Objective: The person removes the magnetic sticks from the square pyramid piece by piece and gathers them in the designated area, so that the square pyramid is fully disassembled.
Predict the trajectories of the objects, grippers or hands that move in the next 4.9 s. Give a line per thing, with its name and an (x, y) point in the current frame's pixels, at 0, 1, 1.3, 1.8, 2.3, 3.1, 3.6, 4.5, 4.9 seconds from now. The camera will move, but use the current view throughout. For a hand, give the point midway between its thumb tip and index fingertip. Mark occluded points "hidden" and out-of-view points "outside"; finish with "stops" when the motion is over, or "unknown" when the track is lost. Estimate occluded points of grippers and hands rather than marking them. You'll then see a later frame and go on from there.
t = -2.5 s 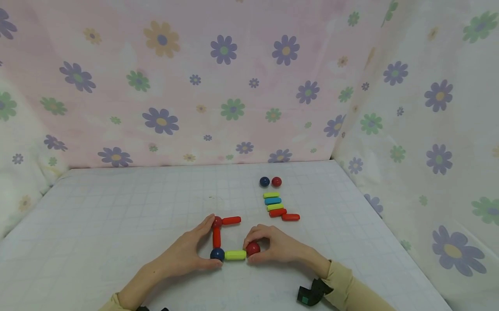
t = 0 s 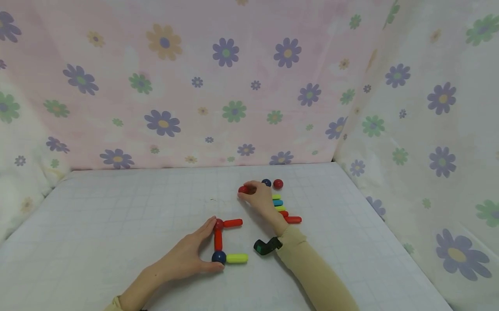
right hand: (246, 190) (246, 190) (246, 189) (243, 195) (234, 219) (228, 227) stops

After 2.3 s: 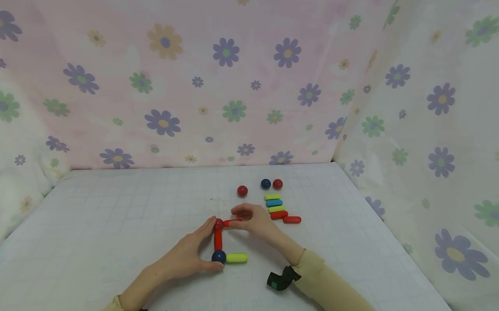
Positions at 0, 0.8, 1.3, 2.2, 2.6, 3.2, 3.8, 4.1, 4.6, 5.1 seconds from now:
red magnetic stick: (232, 222) (233, 223) (233, 223) (234, 223) (235, 223) (246, 223) (273, 227) (274, 228) (275, 228) (276, 225)
right hand: (234, 218) (228, 226) (228, 225) (227, 225) (228, 226) (239, 226) (271, 229) (275, 230) (277, 228) (280, 226)

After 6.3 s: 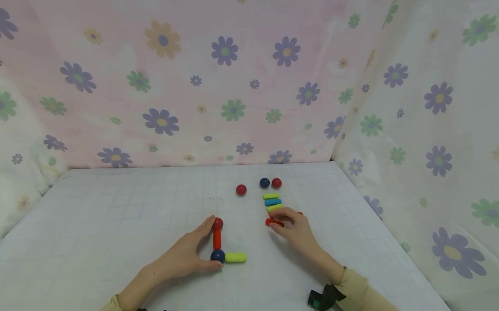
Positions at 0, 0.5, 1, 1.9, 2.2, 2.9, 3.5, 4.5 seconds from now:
yellow-green magnetic stick: (235, 257) (235, 257) (235, 257) (236, 255) (235, 252) (236, 251) (241, 244) (276, 232)
right hand: (275, 221) (242, 226) (233, 242) (230, 259) (229, 257) (228, 256) (236, 248) (274, 234)

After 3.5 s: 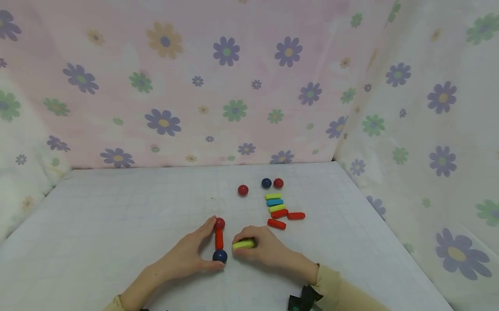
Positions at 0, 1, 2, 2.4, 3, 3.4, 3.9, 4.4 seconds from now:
yellow-green magnetic stick: (243, 244) (278, 233) stops
red magnetic ball: (220, 224) (220, 224) (220, 224) (220, 224) (220, 224) (222, 224) (239, 222) (241, 226)
dark blue magnetic ball: (220, 257) (220, 256) hidden hidden (220, 256) (220, 258) (219, 249) (210, 237)
right hand: (237, 249) (276, 234) (276, 234) (269, 226) (225, 222) (222, 224) (237, 224) (240, 229)

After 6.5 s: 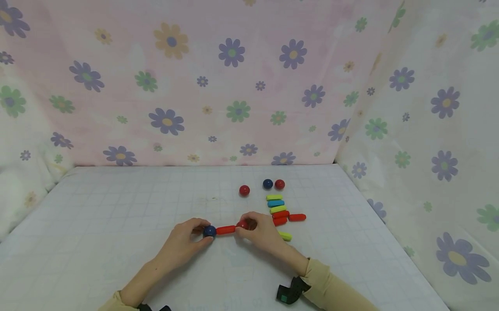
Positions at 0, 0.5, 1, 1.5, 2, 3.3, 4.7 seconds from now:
red magnetic ball: (242, 225) (244, 226) (246, 224) (248, 198) stops
right hand: (241, 228) (243, 229) (244, 226) (249, 199) (254, 199) (256, 194) (223, 235)

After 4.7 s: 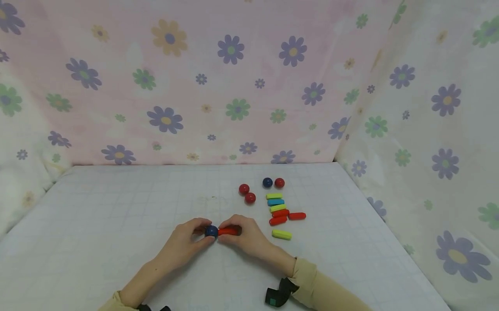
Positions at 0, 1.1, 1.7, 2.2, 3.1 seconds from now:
red magnetic stick: (228, 231) (228, 232) (235, 227) (251, 225) (252, 225)
dark blue magnetic ball: (211, 232) (211, 232) (211, 231) (212, 218) (213, 215)
left hand: (217, 232) (218, 234) (218, 233) (218, 219) (219, 217)
right hand: (222, 234) (221, 236) (230, 229) (247, 227) (249, 227)

